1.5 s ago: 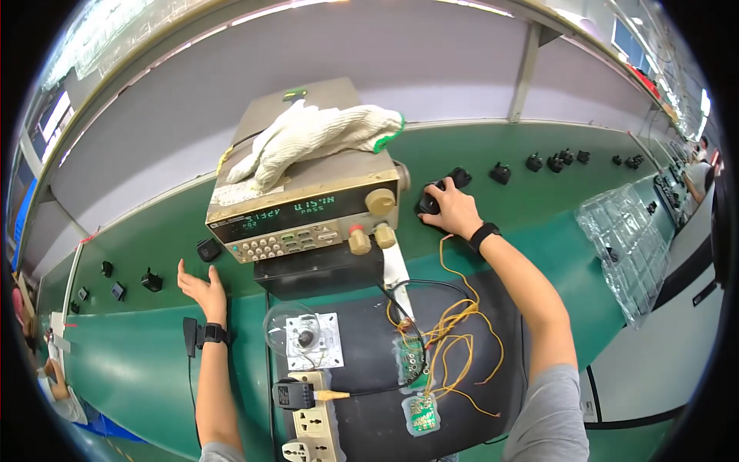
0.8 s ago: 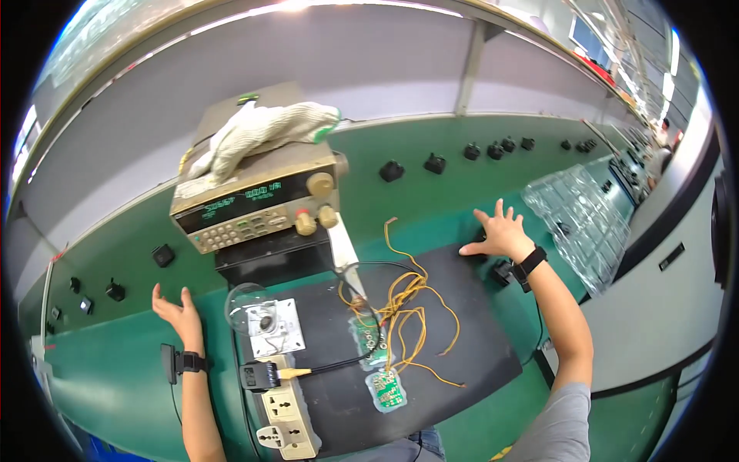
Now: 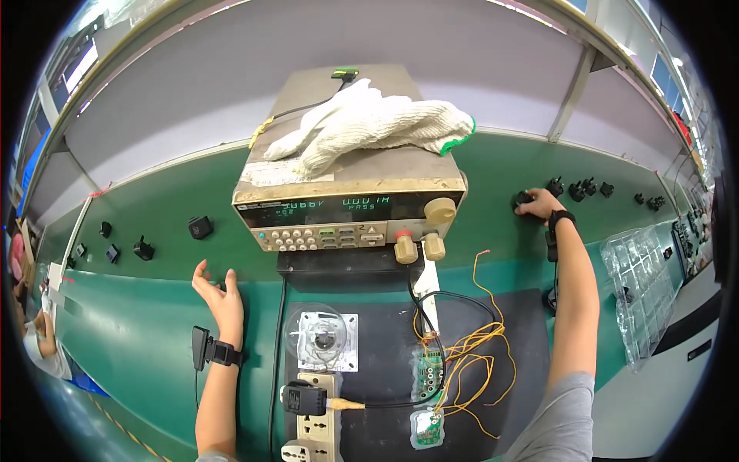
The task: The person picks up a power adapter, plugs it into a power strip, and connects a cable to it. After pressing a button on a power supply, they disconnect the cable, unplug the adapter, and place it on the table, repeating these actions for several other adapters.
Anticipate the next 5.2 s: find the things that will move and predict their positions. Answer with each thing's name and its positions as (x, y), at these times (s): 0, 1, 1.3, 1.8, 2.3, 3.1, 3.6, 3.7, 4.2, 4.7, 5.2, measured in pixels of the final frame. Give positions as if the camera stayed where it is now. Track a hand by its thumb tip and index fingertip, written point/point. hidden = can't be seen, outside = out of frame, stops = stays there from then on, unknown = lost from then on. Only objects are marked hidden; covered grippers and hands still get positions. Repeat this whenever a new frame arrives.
black power adapter: (305, 400) (305, 400) (305, 400) (305, 400) (309, 392) (337, 435) (229, 295) (237, 265) (192, 241) stops
black power adapter: (522, 201) (379, 461) outside outside (306, 461) stops
black power adapter: (551, 300) (551, 300) (551, 300) (551, 300) (551, 300) (551, 300) (551, 300) (567, 323) (464, 381) (321, 395) (309, 392)
black cable with yellow USB plug: (343, 404) (343, 404) (343, 404) (343, 404) (352, 400) outside stops
left hand: (229, 273)/(205, 260) (243, 306)/(215, 294) (246, 302)/(217, 290) (284, 348)/(281, 326) (325, 407)/(324, 372) (351, 458)/(344, 419) (236, 303)/(219, 286) (247, 274)/(228, 258) (252, 268)/(218, 258) (262, 321)/(239, 304) (270, 330)/(251, 311)
right hand: (519, 211)/(526, 197) (409, 451)/(402, 405) outside/(335, 425) outside/(303, 443) (370, 406)/(369, 391) outside/(353, 458) (548, 342)/(581, 309) (558, 342)/(579, 314) (462, 403)/(476, 356) (338, 413)/(307, 386) (332, 406)/(295, 377)

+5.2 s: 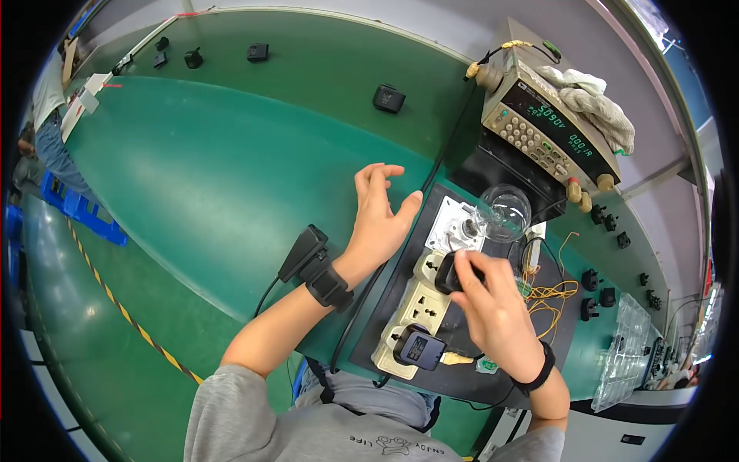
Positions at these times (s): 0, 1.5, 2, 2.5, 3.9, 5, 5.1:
black power adapter: (420, 348) (433, 296) (409, 159) (387, 99) (345, 71) stops
black cable with yellow USB plug: (455, 359) (476, 293) (482, 295) (482, 295) (482, 295) (474, 289) (473, 288)
left hand: (416, 197)/(399, 171) (416, 324)/(422, 263) (403, 176)/(392, 142) (391, 106)/(362, 71) (378, 174)/(346, 145) (437, 299)/(450, 260) (434, 299)/(448, 261)
right hand: (461, 295)/(462, 249) (480, 300)/(485, 291) (529, 283)/(553, 252) (546, 183)/(554, 164) (410, 371)/(433, 330) (478, 295)/(480, 288) (476, 295)/(479, 287)

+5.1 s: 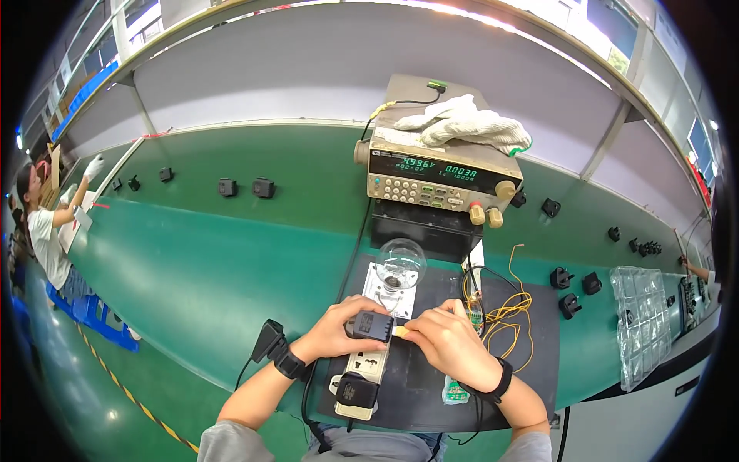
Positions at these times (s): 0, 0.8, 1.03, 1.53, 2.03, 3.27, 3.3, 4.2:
black power adapter: (372, 327) (370, 330) (354, 334) (384, 363) (306, 211) (262, 175) stops
black power adapter: (551, 207) (551, 207) (551, 207) (551, 207) (551, 207) (551, 207) (551, 207) (549, 252)
black cable with yellow USB plug: (401, 331) (416, 343) (403, 394) (388, 399) (394, 397) stops
left hand: (381, 349)/(384, 315) (376, 349)/(376, 314) (374, 367)/(365, 310) (392, 388)/(396, 342) (320, 217)/(304, 199) (305, 196)/(282, 183) (307, 197)/(284, 184) (315, 226)/(291, 211)
right hand: (410, 337)/(411, 329) (424, 355)/(426, 344) (416, 402)/(414, 388) (394, 409)/(397, 398) (483, 229)/(492, 190) (538, 271)/(535, 248) (539, 276)/(538, 253) (537, 264)/(549, 243)

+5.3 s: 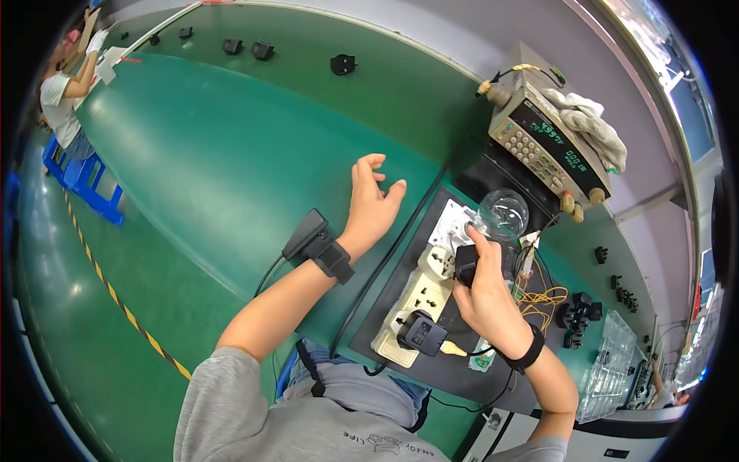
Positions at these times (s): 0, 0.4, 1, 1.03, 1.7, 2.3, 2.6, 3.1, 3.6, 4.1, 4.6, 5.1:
black power adapter: (423, 334) (423, 334) (423, 334) (419, 336) (449, 281) (449, 221) (401, 116) (355, 76) stops
black power adapter: (466, 264) (448, 265) (454, 267) stops
black power adapter: (566, 314) (566, 314) (566, 314) (566, 314) (566, 314) (566, 314) (562, 314) (568, 319) (428, 330) (422, 336) (411, 333) (422, 337)
black cable with yellow USB plug: (453, 349) (453, 349) (453, 349) (447, 348) (475, 286) (479, 287) (479, 287) (479, 287) (479, 287) (479, 287) (479, 287) (482, 322)
left hand: (401, 184)/(382, 159) (410, 193)/(391, 167) (414, 340)/(425, 307) (411, 349)/(424, 314) (437, 303)/(431, 254) (424, 217)/(423, 196) (404, 126)/(395, 102) (391, 141)/(366, 108) (398, 173)/(378, 142) (408, 178)/(392, 150) (453, 237)/(454, 210) (451, 289)/(467, 254)
right hand: (466, 286)/(476, 229) (459, 284)/(452, 235) (454, 351)/(464, 325) (453, 356)/(459, 340) (473, 300)/(476, 291) (485, 297)/(502, 275) (551, 316)/(579, 311) (559, 323)/(581, 306) (426, 357)/(441, 324) (422, 365)/(428, 331) (431, 348)/(441, 314) (486, 331)/(491, 329)

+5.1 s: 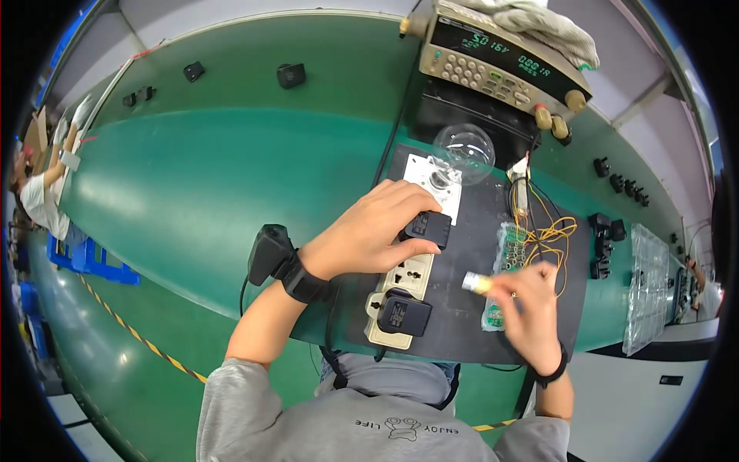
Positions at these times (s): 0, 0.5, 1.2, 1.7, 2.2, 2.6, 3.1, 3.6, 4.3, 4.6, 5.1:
black power adapter: (427, 229) (469, 277) (362, 107) (342, 82) (308, 77) stops
black power adapter: (404, 314) (404, 314) (404, 314) (404, 314) (404, 314) (404, 314) (392, 312) (398, 266) (316, 97) (315, 83) (251, 83)
black power adapter: (586, 151) (586, 151) (586, 151) (576, 144) (451, 224) (423, 232) stops
black power adapter: (602, 166) (602, 166) (602, 166) (602, 166) (602, 166) (602, 166) (602, 166) (602, 166) (602, 166) (551, 142) (561, 200)
black cable with yellow USB plug: (479, 283) (440, 326) (446, 326) (446, 326) (446, 326) (446, 326) (444, 317) (456, 248) (463, 248) stops
left hand: (432, 255)/(439, 212) (459, 312)/(473, 251) (352, 113)/(343, 100) (346, 82)/(307, 71) (361, 148)/(330, 128) (387, 174)/(371, 153) (395, 341)/(408, 294) (414, 302)/(404, 248) (331, 96)/(314, 87) (339, 85)/(307, 65) (320, 97)/(278, 88)
right hand: (490, 291)/(495, 287) (448, 332)/(454, 326) (555, 151)/(570, 130) (574, 149)/(596, 132) (464, 254)/(465, 208) (437, 257)/(429, 223) (457, 325)/(460, 315) (462, 258)/(460, 246) (555, 163)/(567, 153) (546, 150)/(560, 138) (561, 214)/(579, 172)

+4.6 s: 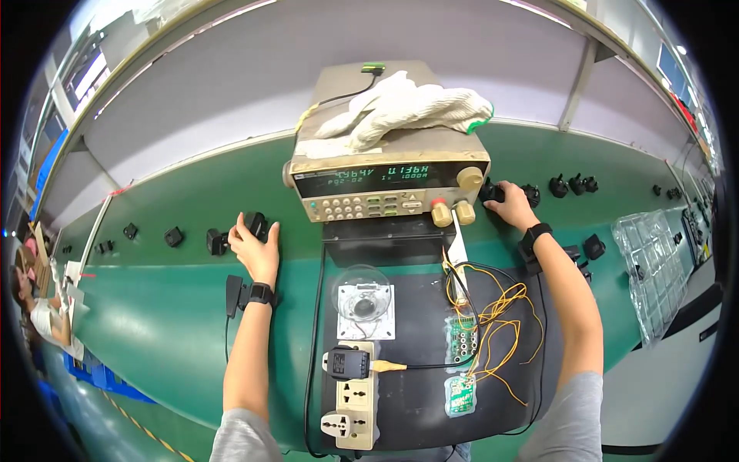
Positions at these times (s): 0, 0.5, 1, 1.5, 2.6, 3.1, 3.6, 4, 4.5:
black power adapter: (255, 226) (201, 239) stops
black power adapter: (348, 363) (348, 363) (348, 363) (348, 363) (369, 409) (284, 262) (252, 239) (228, 252) (228, 252)
black power adapter: (492, 194) (468, 301) (329, 441) (329, 435) (347, 431) stops
black power adapter: (530, 195) (530, 195) (530, 195) (530, 195) (530, 195) (490, 200) (500, 223) (382, 342) (358, 356)
black cable with yellow USB plug: (387, 366) (387, 366) (387, 366) (387, 366) (382, 434) (387, 430) stops
left hand: (273, 226)/(241, 215) (257, 246)/(222, 246) (267, 288)/(238, 284) (299, 304)/(283, 287) (397, 415)/(382, 379) (292, 262)/(273, 249) (269, 234)/(231, 236) (278, 287)/(247, 278) (284, 302)/(264, 290)
right hand: (487, 206)/(499, 184) (485, 299)/(495, 247) (374, 444)/(350, 421) (364, 446)/(337, 425) (398, 437)/(396, 428) (488, 218)/(495, 191) (500, 236)/(502, 201) (380, 369)/(357, 337) (363, 377)/(343, 347)

